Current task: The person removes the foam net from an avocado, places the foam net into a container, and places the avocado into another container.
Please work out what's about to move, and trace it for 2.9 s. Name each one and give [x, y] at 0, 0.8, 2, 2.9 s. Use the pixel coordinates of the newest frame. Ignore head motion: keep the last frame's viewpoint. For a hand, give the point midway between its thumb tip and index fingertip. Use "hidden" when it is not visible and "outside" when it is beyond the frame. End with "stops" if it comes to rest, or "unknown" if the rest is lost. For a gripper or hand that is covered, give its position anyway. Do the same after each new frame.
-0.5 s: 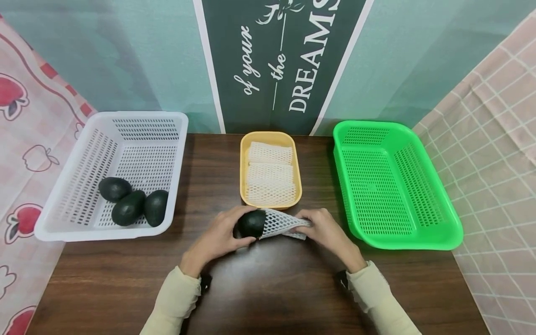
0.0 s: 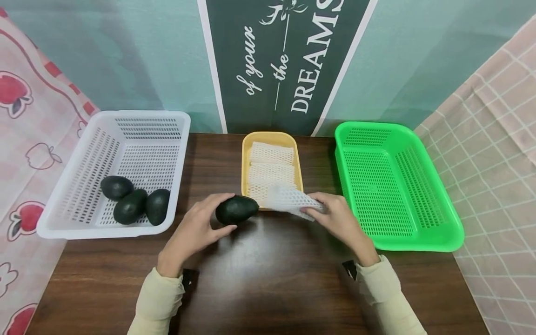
dark green avocado: [236, 210] [187, 186] [157, 174] [163, 175]
white foam net: [293, 201] [288, 174] [279, 171] [280, 169]
left hand: [238, 213] [188, 189] [156, 174] [165, 181]
right hand: [309, 207] [305, 181] [296, 174] [302, 169]

